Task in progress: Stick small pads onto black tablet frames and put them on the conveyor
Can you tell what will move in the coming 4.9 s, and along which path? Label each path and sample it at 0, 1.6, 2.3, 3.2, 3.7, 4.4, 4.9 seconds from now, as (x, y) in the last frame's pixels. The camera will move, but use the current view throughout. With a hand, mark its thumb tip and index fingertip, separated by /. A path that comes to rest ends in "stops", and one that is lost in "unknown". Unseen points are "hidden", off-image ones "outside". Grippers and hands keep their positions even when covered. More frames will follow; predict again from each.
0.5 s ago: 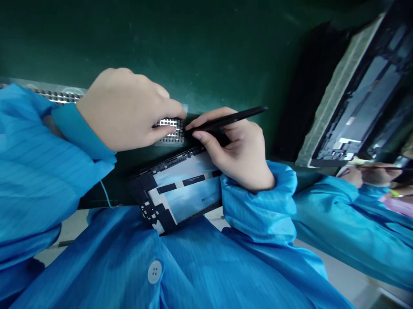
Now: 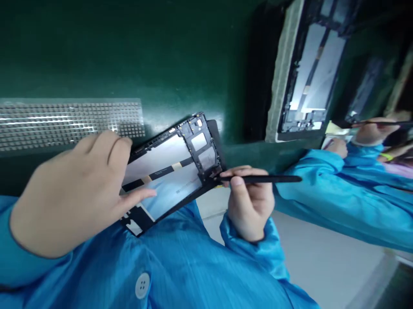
black tweezers: (259, 179) hidden hidden (179, 86) (164, 103) (155, 68) (190, 113)
black tablet frame: hidden hidden (172, 5) (170, 182) stops
left hand: (157, 199)/(132, 164) (58, 92)/(42, 67) (119, 103)/(125, 112) unknown

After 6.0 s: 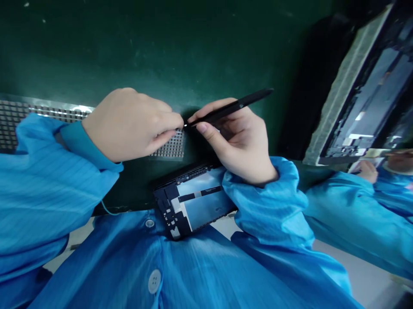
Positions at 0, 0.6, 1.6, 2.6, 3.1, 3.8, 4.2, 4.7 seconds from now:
black tweezers: (229, 108) (236, 197) (229, 113) (288, 182) (228, 114) (289, 176) (285, 176) (230, 124)
left hand: (171, 129)/(170, 129) (172, 125)/(168, 126) (174, 124)/(170, 126) (182, 127)/(172, 124) (177, 125)/(174, 128) (183, 126)/(172, 124) (182, 125)/(172, 123) (179, 127)/(175, 125)
right hand: (192, 125)/(191, 120) (205, 189)/(210, 184) (193, 131)/(193, 125) (241, 168)/(250, 160) (195, 134)/(193, 127) (255, 167)/(261, 162) (246, 169)/(253, 162) (196, 139)/(192, 130)

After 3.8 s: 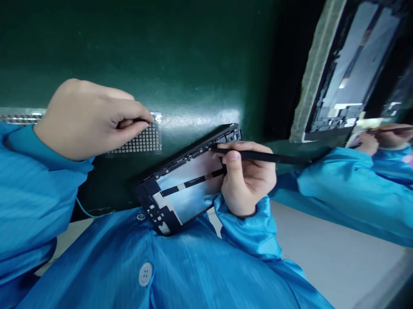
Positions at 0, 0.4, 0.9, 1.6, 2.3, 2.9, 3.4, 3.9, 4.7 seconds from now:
black tweezers: (261, 156) (259, 157) (191, 110) (299, 181) (281, 204) (304, 217) hidden hidden (300, 111)
black tablet frame: (190, 181) (190, 181) (190, 181) (200, 182) (198, 177) (259, 159) hidden hidden hidden
black tablet frame: hidden hidden hidden hidden hidden outside outside outside (182, 193)
left hand: (149, 119)/(146, 119) (148, 118)/(146, 118) (147, 120)/(149, 119) (178, 196)/(161, 143) (185, 206)/(168, 155) (188, 182)/(175, 106) (107, 112)/(99, 86) (158, 138)/(146, 129) (167, 147)/(161, 139)
right hand: (229, 151)/(235, 146) (222, 155)/(227, 147) (159, 130)/(159, 121) (273, 180)/(272, 176) (248, 195)/(255, 194) (263, 184)/(286, 155) unknown

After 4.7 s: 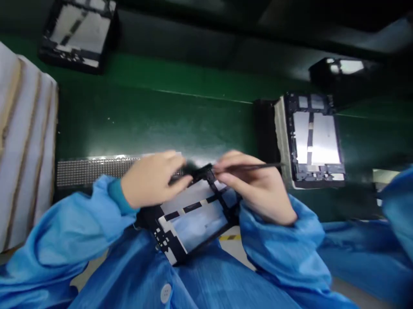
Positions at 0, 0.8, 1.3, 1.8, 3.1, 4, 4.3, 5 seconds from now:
black tweezers: (250, 167) (199, 151) (189, 208) (200, 156) (197, 204) (198, 205) (198, 206) (202, 160)
black tablet frame: (195, 213) (187, 207) stops
left hand: (187, 178)/(183, 174) (170, 162)/(172, 162) (171, 162)/(175, 161) stops
right hand: (213, 173)/(211, 167) (185, 167)/(184, 164) (173, 208)/(169, 201) (183, 170)/(184, 166) (179, 203)/(178, 198) (177, 204)/(177, 198) (178, 204)/(176, 198) (184, 171)/(184, 167)

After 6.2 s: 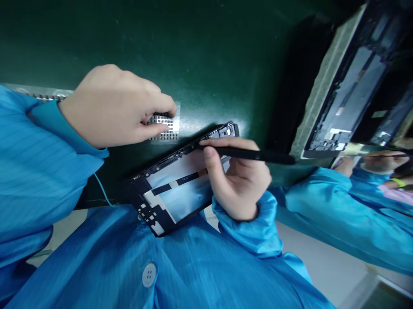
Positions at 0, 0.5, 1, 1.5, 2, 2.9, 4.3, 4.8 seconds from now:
black tweezers: (248, 154) (214, 116) (240, 117) (258, 145) (212, 125) (272, 190) hidden outside
left hand: (166, 117)/(167, 112) (166, 118)/(165, 116) (169, 118)/(168, 114) (180, 117)/(168, 112) (165, 123)/(165, 116) unknown
right hand: (206, 147)/(208, 138) (181, 133)/(178, 128) (202, 127)/(200, 122) (217, 143)/(222, 136) (183, 137)/(180, 133) (254, 187)/(253, 186) unknown

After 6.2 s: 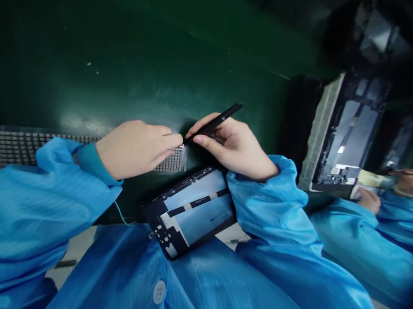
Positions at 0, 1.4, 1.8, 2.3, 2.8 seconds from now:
black tweezers: (214, 123) (220, 143) (215, 139) (220, 210) (238, 184)
right hand: (189, 139)/(187, 134) (191, 157)/(193, 151) (186, 149)/(188, 144) (195, 203)/(195, 201) (195, 180)/(195, 173)

